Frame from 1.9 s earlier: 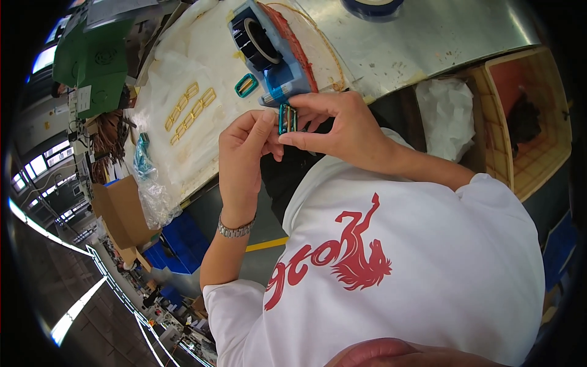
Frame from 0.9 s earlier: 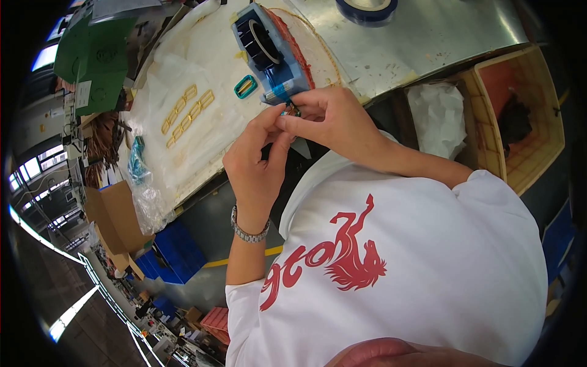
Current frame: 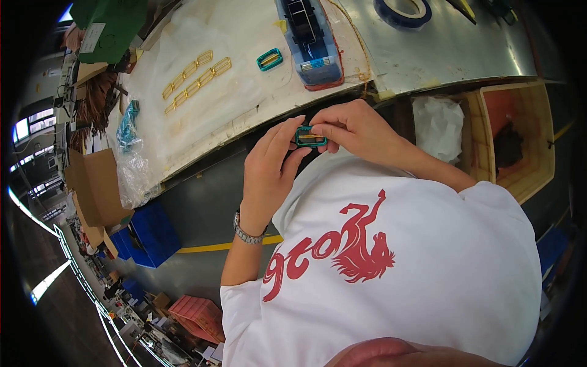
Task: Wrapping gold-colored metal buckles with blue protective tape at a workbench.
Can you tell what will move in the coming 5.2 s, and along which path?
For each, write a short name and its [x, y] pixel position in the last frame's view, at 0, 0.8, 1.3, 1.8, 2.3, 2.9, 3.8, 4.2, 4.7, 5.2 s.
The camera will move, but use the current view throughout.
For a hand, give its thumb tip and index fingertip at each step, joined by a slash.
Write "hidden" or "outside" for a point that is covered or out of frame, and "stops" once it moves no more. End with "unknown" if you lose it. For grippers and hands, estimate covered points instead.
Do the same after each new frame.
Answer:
gold metal buckle: [311, 137] [266, 56] stops
gold metal buckle: hidden hidden hidden hidden [192, 134] [181, 135] [319, 114] [322, 112] stops
white tissue paper sheet: [197, 94] [197, 94] [203, 96] [203, 115] [200, 90] stops
blue protective tape strip: [316, 62] [316, 62] [316, 62] [318, 59] [321, 57] [312, 55] [318, 80] [317, 80] stops
left hand: [303, 149]/[300, 120] [269, 67]/[260, 51] [224, 92]/[220, 83] [231, 126]/[229, 116] [189, 141]/[187, 141] [186, 139]/[183, 137] [310, 102]/[311, 111] [316, 98]/[315, 108] [320, 105]/[317, 109] [319, 108]/[327, 101]
right hand: [316, 132]/[314, 136] [328, 127]/[320, 129] [367, 61]/[354, 60] [332, 48]/[328, 62] [326, 50]/[323, 54] [315, 59]/[313, 59] [334, 121]/[324, 116] [334, 126]/[324, 116] [327, 128]/[325, 118] [327, 128]/[322, 118]

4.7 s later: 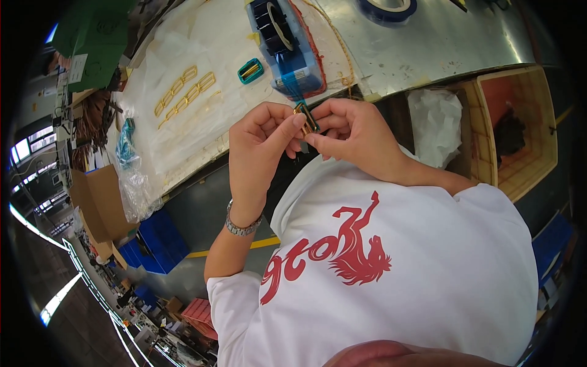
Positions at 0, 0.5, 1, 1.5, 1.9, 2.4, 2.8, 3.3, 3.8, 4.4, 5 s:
gold metal buckle: [305, 119] [307, 119] [299, 125] [292, 114] [294, 110] [296, 105] [305, 120] [298, 111] [293, 116] [295, 112] [300, 106]
blue protective tape strip: [293, 88] [292, 88] [290, 89] [288, 83] [288, 82] [288, 82] [296, 89] [289, 83] [289, 82] [283, 80] [289, 83]
left hand: [300, 117]/[299, 120] [301, 120]/[310, 110] [287, 119]/[305, 118] [275, 96]/[298, 109] [280, 98]/[300, 109] [297, 127]/[290, 119] [301, 130]/[299, 123] [291, 103]/[293, 111] [283, 98]/[287, 111] [282, 95]/[279, 109] [300, 125]/[293, 96]
right hand: [310, 140]/[308, 128] [310, 139]/[306, 128] [324, 165]/[306, 163] [298, 138]/[293, 100] [290, 129]/[291, 104] [292, 122]/[295, 112] [312, 138]/[308, 133] [309, 133]/[297, 99] [295, 140]/[293, 110] [293, 134]/[295, 103] [290, 120]/[293, 106]

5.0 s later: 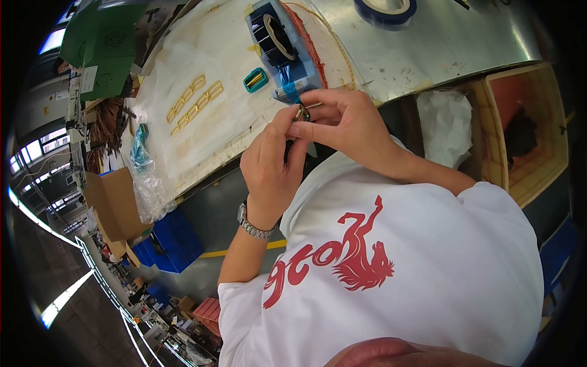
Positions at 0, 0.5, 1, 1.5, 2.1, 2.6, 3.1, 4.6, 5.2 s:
gold metal buckle: [302, 114] [309, 124] [307, 155] [252, 83] stops
gold metal buckle: hidden hidden hidden hidden hidden [178, 163] hidden [217, 127] [254, 111]
white tissue paper sheet: [195, 116] [195, 116] [195, 116] [195, 116] [197, 121] [201, 145] [203, 129] stops
left hand: [303, 132]/[294, 105] [311, 133]/[309, 117] [304, 163]/[297, 139] [255, 94]/[241, 81] [222, 99]/[214, 91] [222, 163]/[218, 158] [192, 153]/[193, 154] [201, 131]/[211, 129] [236, 112]/[246, 110]
right hand: [292, 128]/[296, 113] [317, 126]/[310, 132] [312, 147]/[309, 146] [304, 133]/[297, 131] [308, 164]/[301, 155] [231, 160]/[210, 146] [282, 164]/[260, 159] [344, 55]/[330, 56] [287, 78]/[296, 81]

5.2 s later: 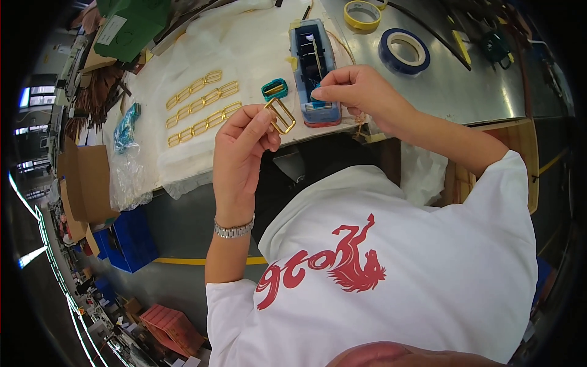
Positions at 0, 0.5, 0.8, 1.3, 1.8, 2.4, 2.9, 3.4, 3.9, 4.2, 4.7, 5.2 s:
gold metal buckle: [280, 116] [314, 141] [322, 148] [323, 147] [321, 148] [323, 147] [322, 147] [315, 146] [317, 134] [319, 130] [325, 149] [320, 134]
blue protective tape strip: [317, 97] [324, 124] [323, 118] [321, 115] [320, 115] [317, 115] [316, 115] [314, 112] [315, 108] [316, 108] [322, 121] [315, 114]
left hand: [262, 112]/[270, 113] [302, 132]/[303, 135] [316, 137]/[314, 142] [315, 139]/[314, 144] [314, 141]/[312, 148] [318, 152]/[315, 137] [316, 150]/[318, 140] [305, 132]/[314, 141] [308, 116]/[316, 133] [308, 135]/[313, 138] [318, 163]/[318, 157] [313, 139]/[315, 140]
right hand: [314, 95]/[318, 100] [329, 147]/[327, 148] [333, 155]/[319, 146] [327, 165]/[320, 157] [324, 166]/[318, 152] [323, 170]/[320, 155] [324, 167]/[319, 153] [329, 179]/[321, 159] [313, 157]/[317, 134] [314, 148]/[317, 134] [321, 163]/[318, 155] [324, 135]/[312, 158]

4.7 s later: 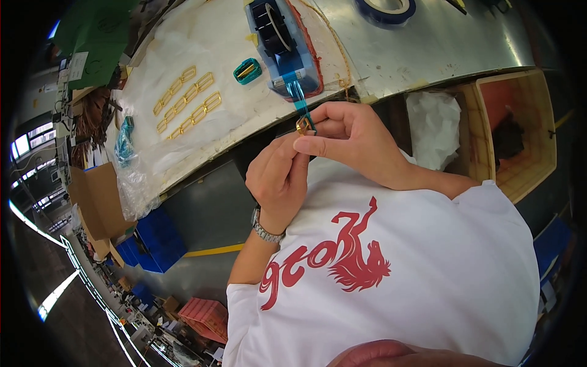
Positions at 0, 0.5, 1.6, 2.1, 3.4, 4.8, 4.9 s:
gold metal buckle: [305, 126] [299, 109] [288, 122] [290, 112] [298, 144] [246, 69] [246, 69]
white tissue paper sheet: [190, 112] [190, 112] [190, 112] [190, 112] [190, 112] [178, 119] [181, 127]
blue protective tape strip: [297, 95] [294, 88] [289, 83] [284, 80] stops
left hand: [304, 142]/[300, 135] [295, 116]/[299, 116] [279, 110]/[276, 128] [277, 97]/[273, 117] [297, 153]/[295, 129] [210, 118]/[204, 109] [215, 135]/[211, 127]
right hand: [301, 143]/[301, 133] [301, 111]/[299, 137] [291, 146]/[284, 116] [290, 129]/[292, 108] [307, 140]/[297, 137] [266, 156]/[246, 137] [239, 151]/[217, 130]

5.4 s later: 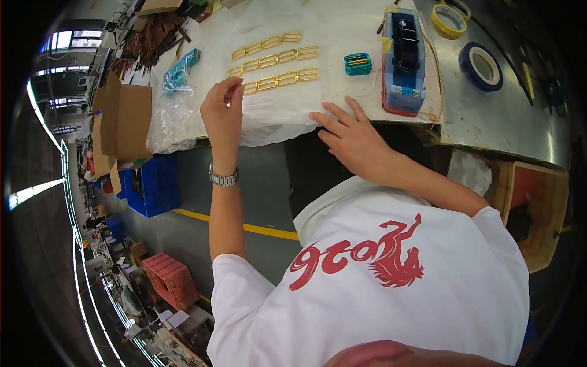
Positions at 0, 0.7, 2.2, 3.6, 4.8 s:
gold metal buckle: [235, 91] [294, 71] [405, 130] [401, 122] [400, 131]
blue protective tape strip: [407, 91] [407, 91] [399, 102] [393, 93] [395, 101]
left hand: [242, 87]/[239, 78] [293, 72]/[289, 71] [399, 129]/[394, 133] [391, 103]/[393, 119] [382, 136]/[384, 130]
right hand: [334, 148]/[324, 134] [431, 94]/[425, 91] [402, 149]/[393, 134] [393, 150]/[396, 117] [396, 143]/[386, 141]

